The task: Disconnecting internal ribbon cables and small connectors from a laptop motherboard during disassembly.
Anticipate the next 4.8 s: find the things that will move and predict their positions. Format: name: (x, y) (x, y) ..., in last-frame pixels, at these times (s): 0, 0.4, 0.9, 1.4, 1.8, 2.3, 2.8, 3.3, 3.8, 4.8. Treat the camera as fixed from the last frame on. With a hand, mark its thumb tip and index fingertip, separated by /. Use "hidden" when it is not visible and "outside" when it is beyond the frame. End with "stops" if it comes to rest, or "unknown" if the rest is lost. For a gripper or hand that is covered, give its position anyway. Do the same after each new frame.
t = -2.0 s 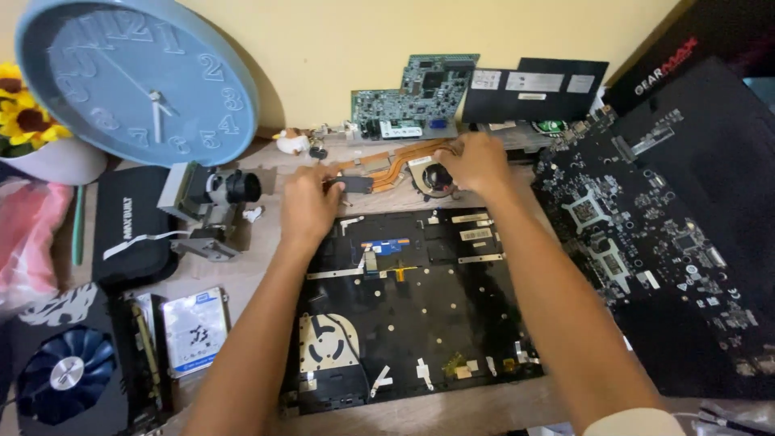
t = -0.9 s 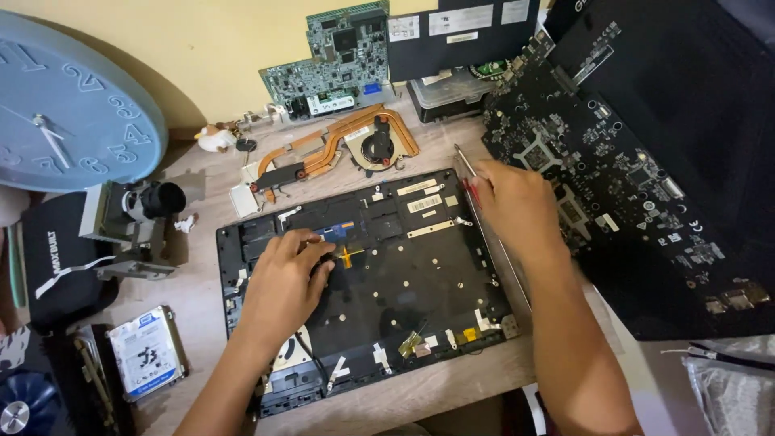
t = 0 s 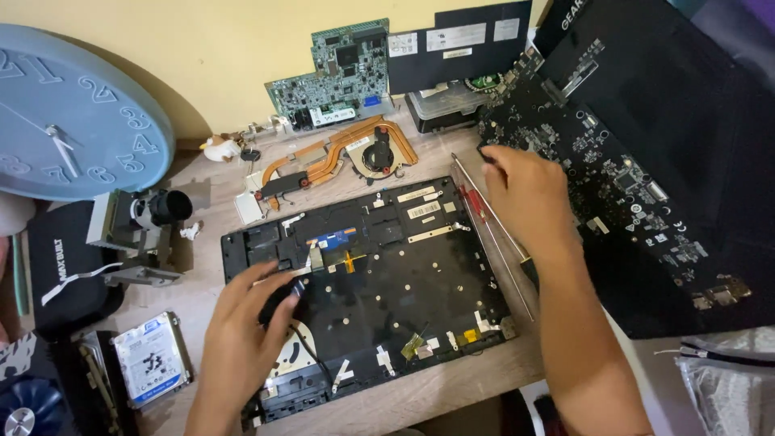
small black speaker module with red grommets: (380, 150) (378, 151) (388, 144) (445, 182) (445, 191) (446, 194) stops
left hand: (291, 300)/(290, 274) (271, 391)/(275, 368) (266, 403)/(265, 389) (261, 415)/(267, 391) (260, 413)/(266, 393) (264, 418)/(272, 390) (262, 416)/(270, 390) (267, 401)/(280, 384) (270, 429)/(279, 387) (433, 183)/(440, 179)
right hand: (489, 167)/(482, 151) (375, 147)/(382, 143) (377, 147)/(388, 126) (437, 195)/(445, 172) (441, 203)/(447, 179) (439, 203)/(449, 182) (436, 206)/(445, 180) (443, 197)/(441, 175) (443, 200)/(440, 177) (445, 204)/(460, 191)

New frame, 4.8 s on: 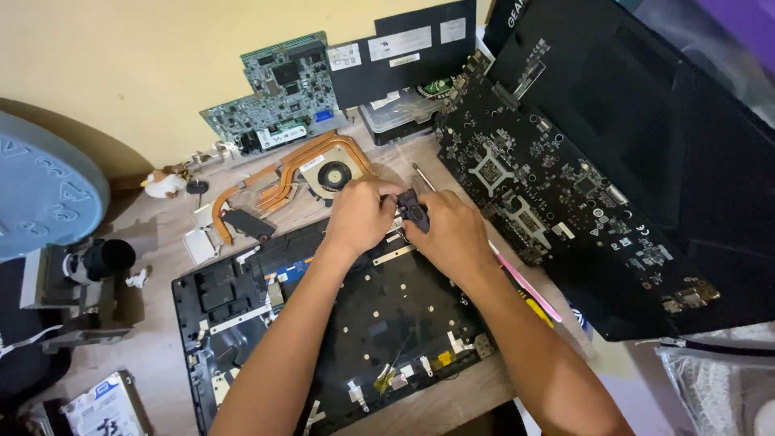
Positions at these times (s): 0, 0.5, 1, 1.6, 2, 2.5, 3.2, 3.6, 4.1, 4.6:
left hand: (394, 198)/(402, 192) (408, 199)/(415, 194) (405, 195)/(411, 193) stops
right hand: (408, 221)/(423, 204) (414, 232)/(428, 204) (416, 233)/(427, 205) (415, 224)/(423, 205) (415, 220)/(424, 205) (414, 219)/(423, 201) (458, 215)/(447, 209) (445, 235)/(431, 226) (439, 245)/(426, 230) (443, 236)/(428, 224)

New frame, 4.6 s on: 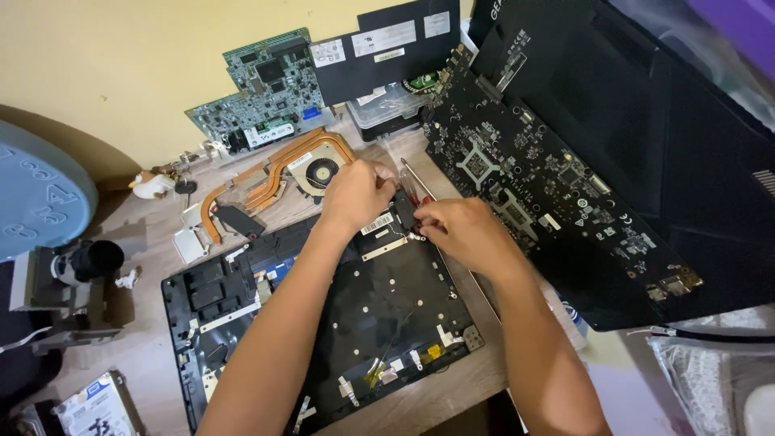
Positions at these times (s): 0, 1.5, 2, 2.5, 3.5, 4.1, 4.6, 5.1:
left hand: (393, 186)/(396, 185) (392, 189)/(395, 189) (393, 183)/(395, 180) (392, 187)/(393, 187) (379, 209)/(388, 198) (387, 193)/(394, 197) (409, 185)/(417, 179) (397, 180)/(404, 167)
right hand: (429, 232)/(415, 220) (425, 225)/(419, 222) (413, 234)/(420, 221) (415, 231)/(420, 221) (415, 228)/(418, 224) (417, 231)/(418, 216) (417, 233)/(422, 216) (419, 223)/(411, 202)

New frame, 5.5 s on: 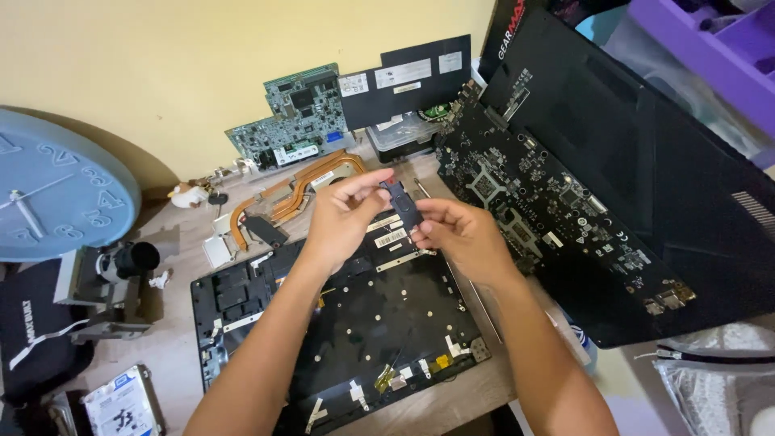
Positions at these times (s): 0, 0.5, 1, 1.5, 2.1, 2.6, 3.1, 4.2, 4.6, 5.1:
small black speaker module with red grommets: (402, 205) (392, 201) (388, 199) (386, 200) (365, 215) (367, 227) (366, 227) (367, 229) (372, 231) (378, 234)
left hand: (384, 196)/(387, 168) (390, 215)/(376, 167) (382, 212)/(362, 166) (385, 212)/(362, 170) (367, 228)/(336, 194) (365, 237)/(340, 204) (366, 238)/(341, 204) (370, 240)/(345, 204) (373, 242)/(351, 205) (384, 253)/(366, 209)
right hand: (423, 228)/(418, 204) (413, 231)/(412, 205) (416, 226)/(419, 204) (416, 224)/(421, 208) (428, 215)/(428, 202) (438, 248)/(429, 240) (434, 242)/(425, 239) (436, 248)/(430, 244) (435, 247)/(429, 239) (417, 230)/(412, 215)

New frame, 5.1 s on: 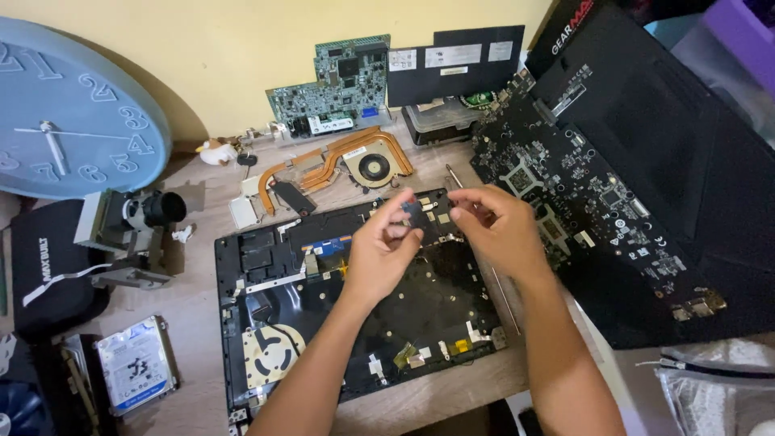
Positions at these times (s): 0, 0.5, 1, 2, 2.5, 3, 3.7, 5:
small black speaker module with red grommets: (412, 216) (413, 230) (393, 226) (397, 230) (400, 229) (419, 221) (454, 205) (450, 203)
left hand: (415, 235)/(403, 189) (424, 245)/(417, 199) (409, 237)/(396, 196) (411, 238)/(401, 196) (412, 241)/(403, 198) (420, 232)/(400, 199) (432, 253)/(443, 234) (450, 264)/(456, 241)
right hand: (453, 215)/(450, 200) (424, 207)/(426, 209) (454, 190)/(453, 193) (450, 201)/(441, 197) (443, 197)/(439, 193) (438, 202)/(424, 189) (459, 204)/(457, 184) (459, 200)/(454, 183)

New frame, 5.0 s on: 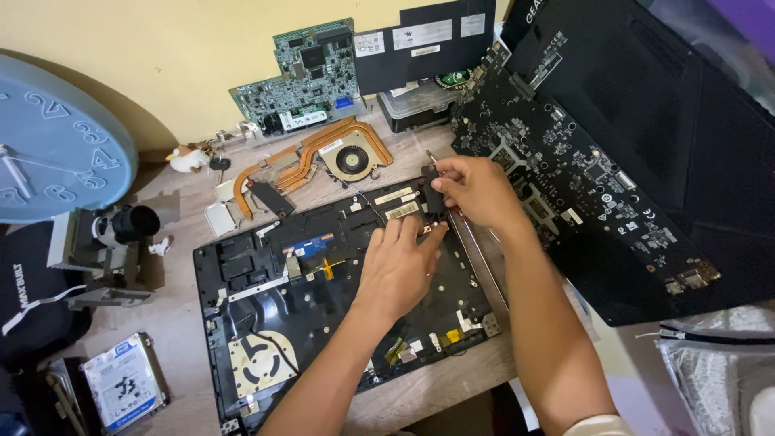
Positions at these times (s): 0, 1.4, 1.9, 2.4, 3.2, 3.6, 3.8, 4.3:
left hand: (436, 253)/(441, 228) (434, 255)/(437, 229) (434, 257)/(436, 230) (435, 259)/(436, 231) (435, 257)/(437, 231) (436, 256)/(436, 231) (436, 258)/(437, 232) (429, 239)/(428, 227)
right hand: (440, 186)/(434, 169) (431, 190)/(423, 175) (428, 203)/(421, 177) (422, 205)/(424, 182) (416, 203)/(429, 185) (419, 204)/(428, 187) (418, 207)/(427, 186) (419, 193)/(428, 161)

